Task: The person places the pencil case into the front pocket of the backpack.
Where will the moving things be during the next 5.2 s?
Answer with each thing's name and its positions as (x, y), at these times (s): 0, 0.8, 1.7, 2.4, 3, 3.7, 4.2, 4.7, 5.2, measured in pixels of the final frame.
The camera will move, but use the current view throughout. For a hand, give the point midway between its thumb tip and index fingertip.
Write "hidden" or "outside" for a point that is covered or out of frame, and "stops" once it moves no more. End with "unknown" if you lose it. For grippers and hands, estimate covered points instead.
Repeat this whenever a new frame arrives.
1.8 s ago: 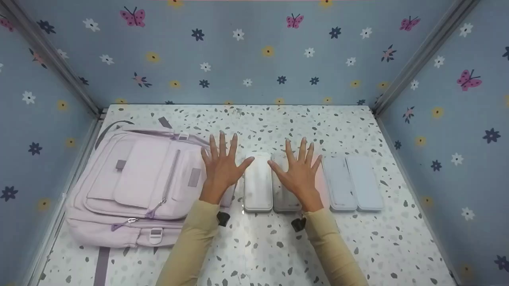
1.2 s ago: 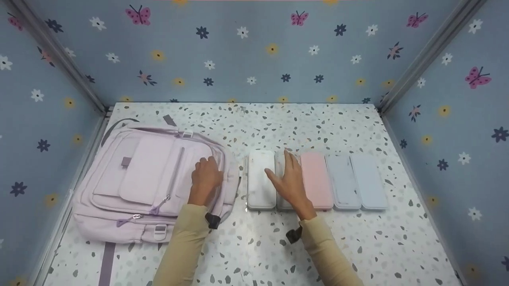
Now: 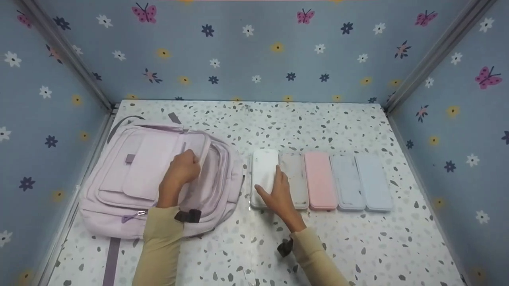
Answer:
white pencil case: (265, 178) (263, 176) (260, 174) (267, 167) (256, 157) (227, 162) (210, 175) (203, 170) (194, 166)
left hand: (188, 161) (159, 146) (144, 146) (140, 145) stops
right hand: (262, 172) (253, 184) (254, 185) (268, 177) (261, 169) (237, 172) (220, 180) (215, 174) (207, 169)

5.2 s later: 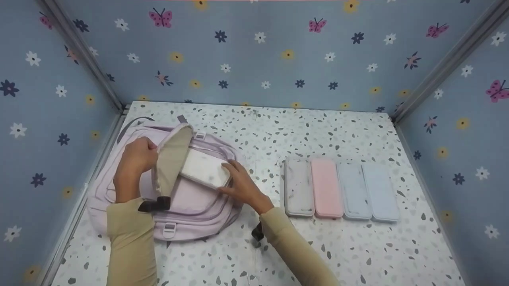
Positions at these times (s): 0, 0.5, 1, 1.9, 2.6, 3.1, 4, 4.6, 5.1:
white pencil case: (203, 168) (196, 166) stops
right hand: (215, 173) (207, 169) (205, 166) (199, 166) (203, 166) (215, 169) (259, 173) (286, 180) (295, 189)

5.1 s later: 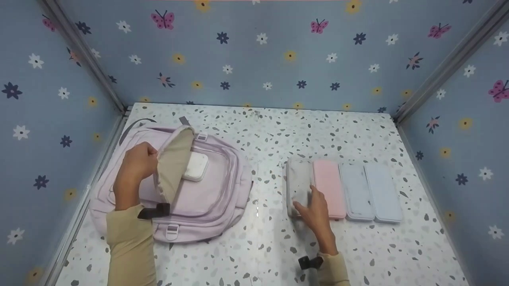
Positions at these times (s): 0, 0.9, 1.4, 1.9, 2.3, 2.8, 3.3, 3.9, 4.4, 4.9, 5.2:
scuffed grey pencil case: (300, 188) (298, 186) (298, 186) (298, 183) (298, 180) (297, 175) (288, 171) (275, 169) (260, 173) (243, 183) (236, 188)
right hand: (298, 190) (290, 196) (290, 196) (295, 192) (298, 190) (297, 187) (289, 184) (279, 183) (266, 186) (251, 194) (245, 198)

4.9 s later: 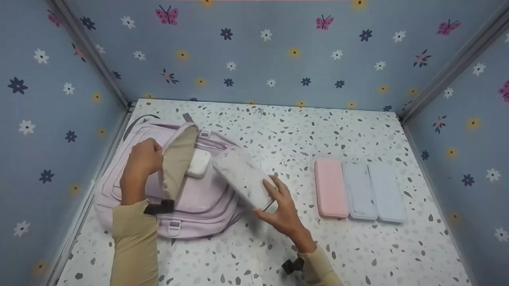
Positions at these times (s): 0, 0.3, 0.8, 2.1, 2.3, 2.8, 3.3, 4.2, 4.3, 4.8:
scuffed grey pencil case: (245, 180) (238, 185) (224, 196) (204, 196) (200, 195) (197, 193) (194, 191) (190, 190) stops
left hand: (153, 148) (153, 148) (154, 147) (160, 146) stops
right hand: (253, 191) (247, 195) (235, 206) (220, 200) (216, 198) (207, 194) (203, 189) (196, 186) stops

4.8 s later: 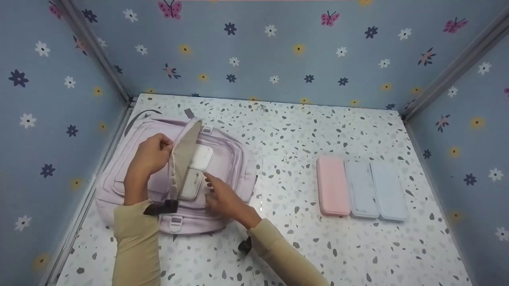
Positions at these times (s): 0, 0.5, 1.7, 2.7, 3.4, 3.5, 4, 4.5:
right hand: (201, 180) (214, 172) (258, 158) (295, 166) (314, 170) (316, 171) (324, 176) (333, 179)

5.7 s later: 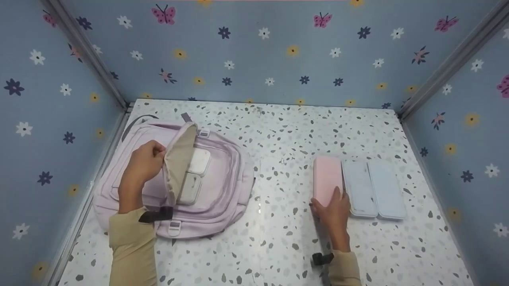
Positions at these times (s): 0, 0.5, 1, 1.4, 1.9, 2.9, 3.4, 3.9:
pink pencil case: (328, 184) (328, 184) (328, 182) (328, 179) (326, 174) (308, 166) (294, 165) (279, 165)
right hand: (320, 189) (320, 194) (323, 192) (324, 190) (323, 184) (309, 177) (297, 175) (285, 175)

